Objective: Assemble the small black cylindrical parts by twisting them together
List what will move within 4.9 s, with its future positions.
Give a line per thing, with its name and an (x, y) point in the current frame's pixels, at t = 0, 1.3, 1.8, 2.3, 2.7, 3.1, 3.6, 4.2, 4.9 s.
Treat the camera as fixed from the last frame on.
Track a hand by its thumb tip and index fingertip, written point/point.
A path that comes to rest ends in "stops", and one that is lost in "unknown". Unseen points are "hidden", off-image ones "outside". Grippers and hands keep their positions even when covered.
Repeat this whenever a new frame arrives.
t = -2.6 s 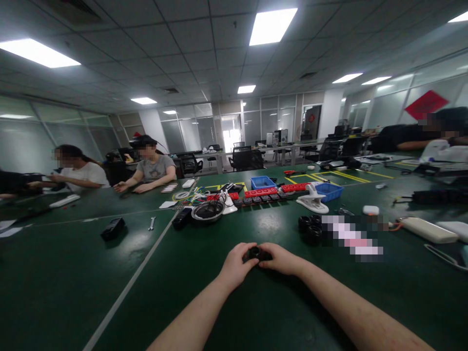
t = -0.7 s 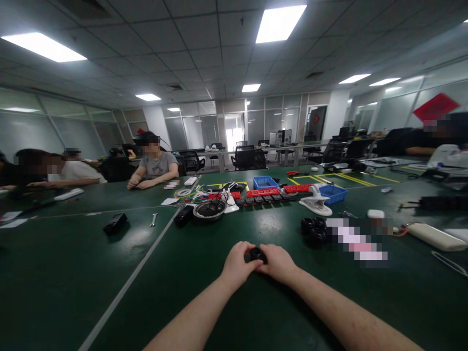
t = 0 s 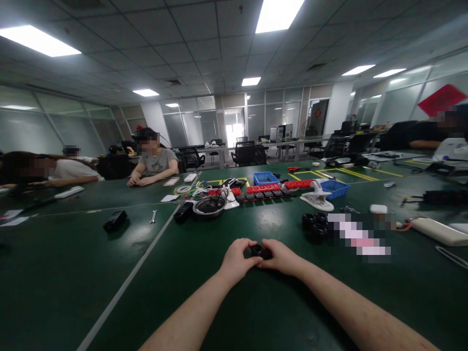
black plastic ring nut: (261, 253) (261, 251) (259, 251) (262, 252) (260, 253) (262, 251) (261, 252) (259, 251) (263, 240)
right hand: (259, 265)/(263, 257) (262, 265)/(258, 250) (256, 262)/(263, 255) (260, 264)/(262, 256) (256, 268)/(259, 251) (261, 265)/(262, 257) (257, 268)/(258, 252) (256, 260)/(262, 255) (258, 247)/(258, 236)

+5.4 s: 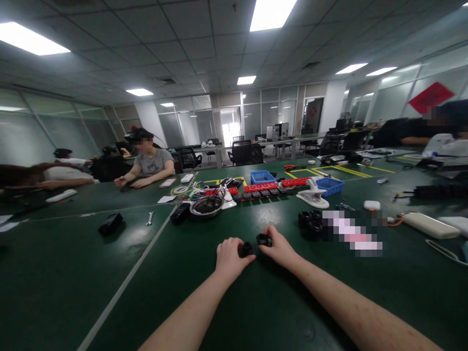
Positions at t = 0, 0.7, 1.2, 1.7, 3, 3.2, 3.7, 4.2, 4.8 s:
black plastic ring nut: (263, 240) (262, 242) (262, 242) (262, 242) (340, 226) (335, 233) (335, 235) hidden hidden
black threaded cylindrical part: (246, 251) (259, 269) (338, 247) (326, 235) (326, 235) (326, 235) hidden hidden hidden
black cylindrical connector with nut: hidden hidden hidden hidden hidden hidden hidden (308, 217) (265, 213)
left hand: (252, 256)/(243, 248) (257, 285)/(261, 273) (262, 279)/(264, 266) (263, 272)/(264, 264) (262, 268)/(265, 263) (262, 270)/(265, 264) (263, 269)/(264, 263) (261, 268)/(262, 247) (247, 242)/(240, 225)
right hand: (262, 246)/(261, 233) (260, 274)/(260, 267) (332, 251)/(338, 235) (286, 249)/(288, 241) (337, 227)/(346, 227) (329, 234)/(334, 230) (328, 236)/(333, 228) (305, 214)/(305, 204) (263, 215)/(264, 212)

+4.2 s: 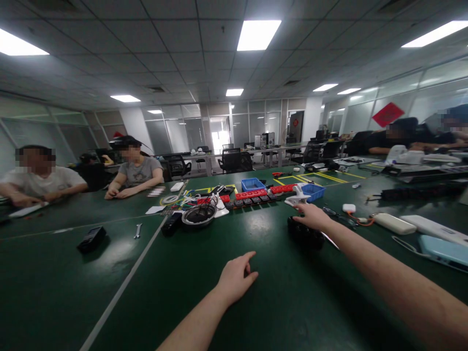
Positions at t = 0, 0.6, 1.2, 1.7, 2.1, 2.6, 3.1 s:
black cylindrical connector with nut: (296, 221) (257, 220) (238, 260) stops
left hand: (256, 274)/(256, 253) (242, 249)/(234, 233) (229, 240)/(235, 242) (222, 238)/(231, 244) (240, 258)/(241, 249) (243, 259)/(239, 251) (243, 265)/(239, 253)
right hand: (294, 219)/(293, 210) (256, 222)/(256, 219) (235, 281)/(232, 239) (239, 274)/(238, 261) stops

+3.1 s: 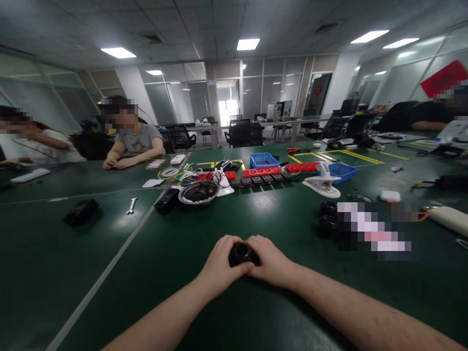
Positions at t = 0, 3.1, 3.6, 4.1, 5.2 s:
black cylindrical connector with nut: (242, 254) (228, 244) (237, 245) (236, 251) (241, 248)
left hand: (250, 264)/(245, 247) (252, 262)/(241, 229) (245, 262)/(234, 228) (247, 257)/(235, 229) (246, 256)/(245, 240)

